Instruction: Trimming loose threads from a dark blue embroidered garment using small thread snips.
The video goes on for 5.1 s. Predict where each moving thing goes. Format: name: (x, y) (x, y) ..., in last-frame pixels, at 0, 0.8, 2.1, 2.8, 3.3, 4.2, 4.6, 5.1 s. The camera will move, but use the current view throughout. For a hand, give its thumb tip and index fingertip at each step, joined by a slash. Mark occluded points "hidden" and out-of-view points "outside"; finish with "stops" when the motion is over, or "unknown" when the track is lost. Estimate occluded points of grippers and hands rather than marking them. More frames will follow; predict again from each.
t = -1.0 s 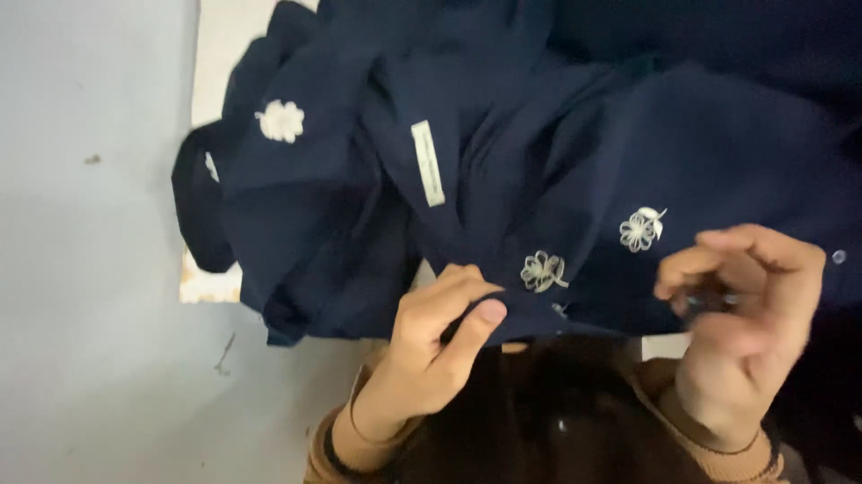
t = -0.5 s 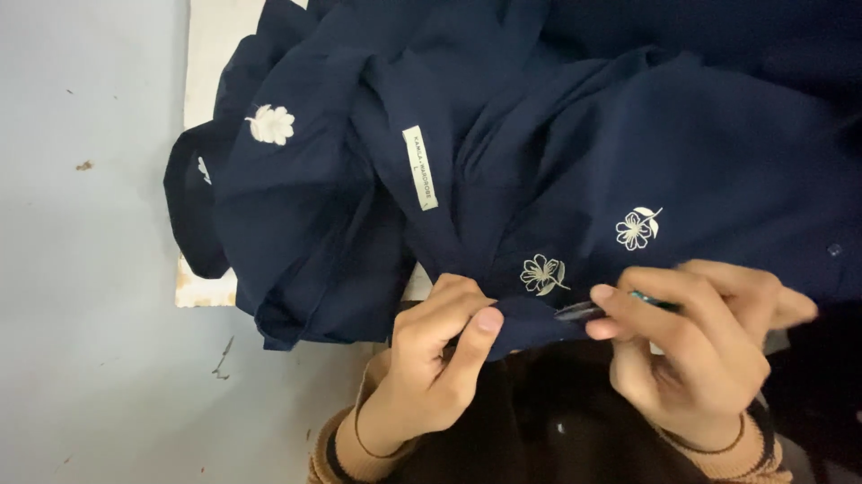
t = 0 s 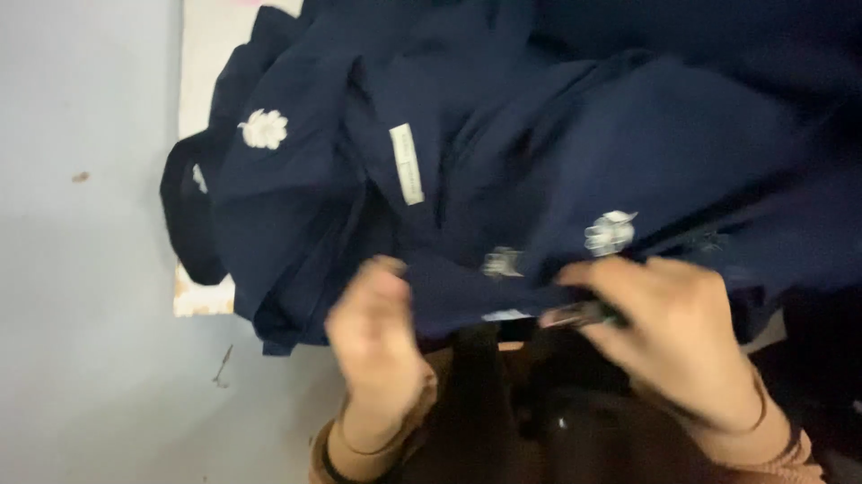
dark blue embroidered garment: (505, 188) (514, 184) (510, 192) (506, 191) (513, 191) (526, 188) (524, 189) (517, 188)
small thread snips: (587, 315) (725, 350) (611, 416) (597, 319) (676, 397) (676, 359) (603, 334) (651, 381)
left hand: (391, 281)/(406, 269) (490, 333)/(486, 334) (527, 352)/(549, 337) (509, 316)/(522, 270) (518, 308)/(538, 271) (531, 321)/(525, 339) (531, 332)/(531, 346) (561, 277)/(583, 274)
right hand: (552, 321)/(564, 285) (622, 360)/(682, 297) (556, 380)/(579, 335) (605, 293)/(589, 307) (548, 373)/(618, 304) (686, 396)/(658, 322) (610, 314)/(595, 309) (627, 315)/(611, 301)

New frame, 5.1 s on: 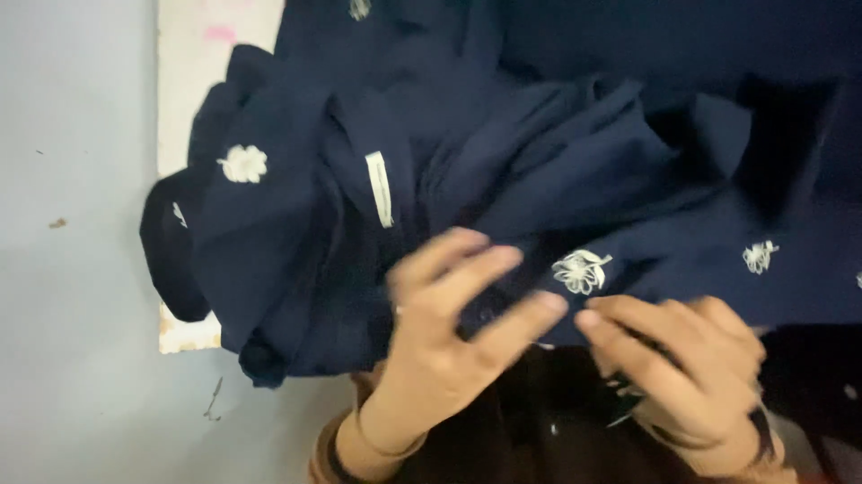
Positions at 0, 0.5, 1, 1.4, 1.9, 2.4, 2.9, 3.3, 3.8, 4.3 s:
small thread snips: (628, 397) (600, 362) (660, 364) (642, 369) (681, 354) (682, 377) (671, 385) (663, 392) (622, 374) (589, 367)
left hand: (538, 299)/(555, 297) (498, 346)/(518, 344) (490, 323)/(534, 327) (533, 330)/(528, 345) (512, 321)/(518, 329) (577, 375)/(575, 328) (526, 303)/(531, 313) (546, 343)/(525, 336) (505, 368)/(489, 394) (516, 370)/(510, 399)
right hand: (601, 333)/(586, 320) (607, 359)/(609, 344) (595, 367)/(596, 304) (568, 331)/(559, 319) (571, 382)/(637, 300) (596, 351)/(586, 342) (814, 344)/(795, 306) (606, 321)/(624, 331) (619, 375)/(620, 343) (608, 343)/(586, 354)

